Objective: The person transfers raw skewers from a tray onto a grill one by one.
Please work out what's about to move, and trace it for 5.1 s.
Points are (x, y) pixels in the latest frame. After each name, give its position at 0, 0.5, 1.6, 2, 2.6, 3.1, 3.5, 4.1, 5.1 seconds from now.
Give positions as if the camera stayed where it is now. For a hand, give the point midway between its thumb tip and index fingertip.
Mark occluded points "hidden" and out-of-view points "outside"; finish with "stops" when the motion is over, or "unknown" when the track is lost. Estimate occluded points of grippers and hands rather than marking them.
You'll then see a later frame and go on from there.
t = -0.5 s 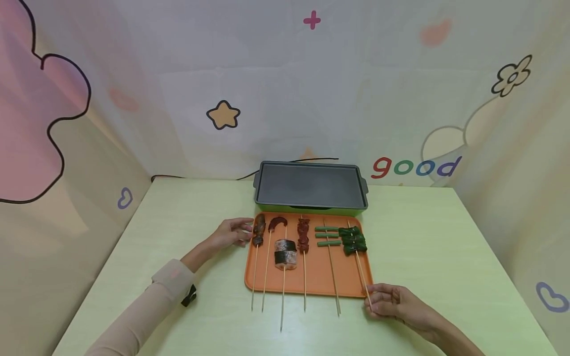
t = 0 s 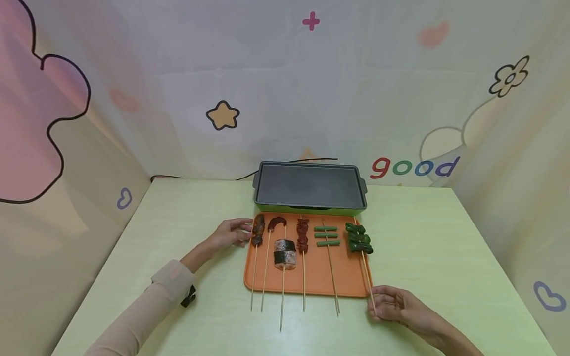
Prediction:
dark green pepper skewer: (360, 240) (345, 241) (341, 209) (347, 198) (349, 187) stops
right hand: (367, 293) (364, 296) (354, 265) (353, 250) (353, 233) (354, 227) (354, 225) (359, 239) (346, 281)

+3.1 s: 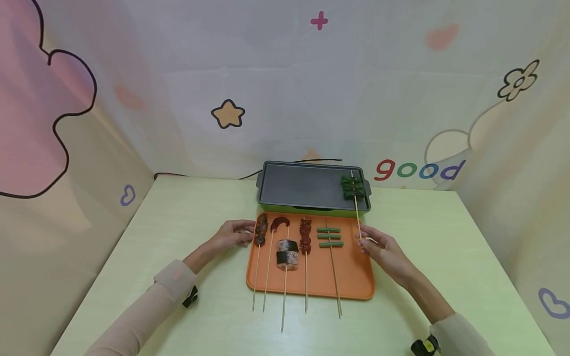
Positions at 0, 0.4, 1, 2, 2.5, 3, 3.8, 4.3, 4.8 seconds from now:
green bean skewer: (329, 238) (329, 238) (329, 238) (329, 238) (329, 238) (329, 238) (327, 237) (329, 234) (328, 222)
right hand: (358, 229) (357, 227) (362, 241) (349, 283) (344, 290) (341, 292) (347, 295) (350, 296) (347, 287)

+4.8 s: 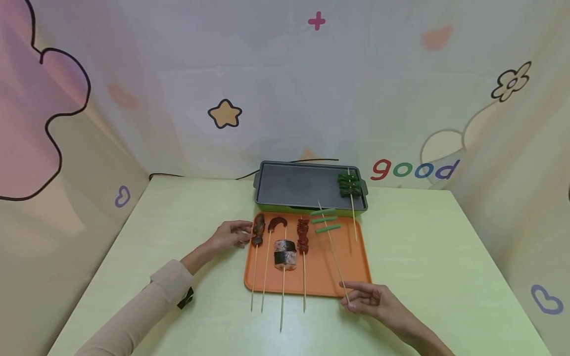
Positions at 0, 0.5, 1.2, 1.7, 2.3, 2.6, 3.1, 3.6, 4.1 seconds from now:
green bean skewer: (325, 222) (333, 201) (323, 186) (325, 184) stops
right hand: (345, 286) (338, 266) (331, 241) (329, 232) (330, 232) (329, 253) (315, 295) (309, 288) (312, 288)

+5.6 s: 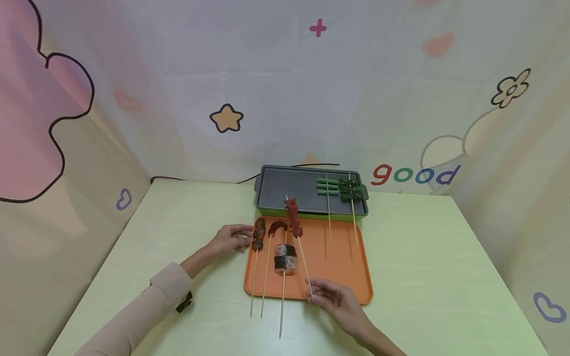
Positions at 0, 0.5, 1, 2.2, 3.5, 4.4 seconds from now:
red meat skewer: (294, 221) (299, 196) (304, 193) (309, 186) stops
left hand: (258, 230) (258, 231) (258, 230) (258, 230) (260, 231) (255, 284)
right hand: (311, 281) (307, 253) (305, 239) (311, 230) (369, 245) (363, 248)

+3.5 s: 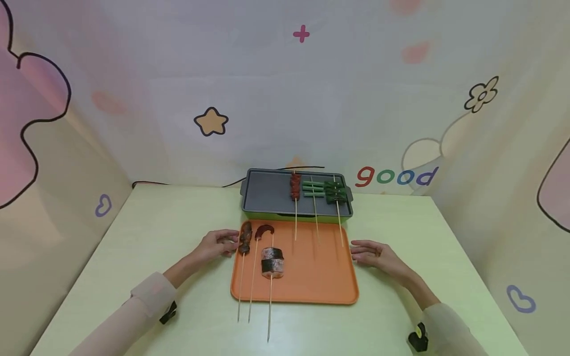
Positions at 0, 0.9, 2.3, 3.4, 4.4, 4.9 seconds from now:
brown meat skewer: (245, 239) (245, 239) (246, 241) (228, 206) (255, 188) (253, 185)
left hand: (246, 235) (242, 288) (246, 291) (238, 254) (255, 227) (253, 224)

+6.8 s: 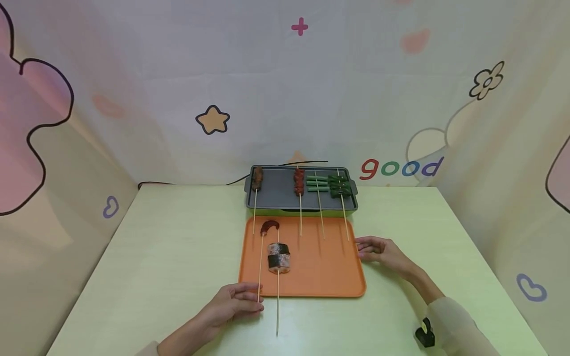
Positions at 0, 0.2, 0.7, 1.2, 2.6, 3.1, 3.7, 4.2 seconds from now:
curved dark red sausage skewer: (266, 225) (266, 226) (271, 225) (275, 216) (272, 177) (271, 173) stops
left hand: (266, 287) (266, 286) (266, 289) (265, 288) (272, 222) (269, 217) (269, 218) (263, 233)

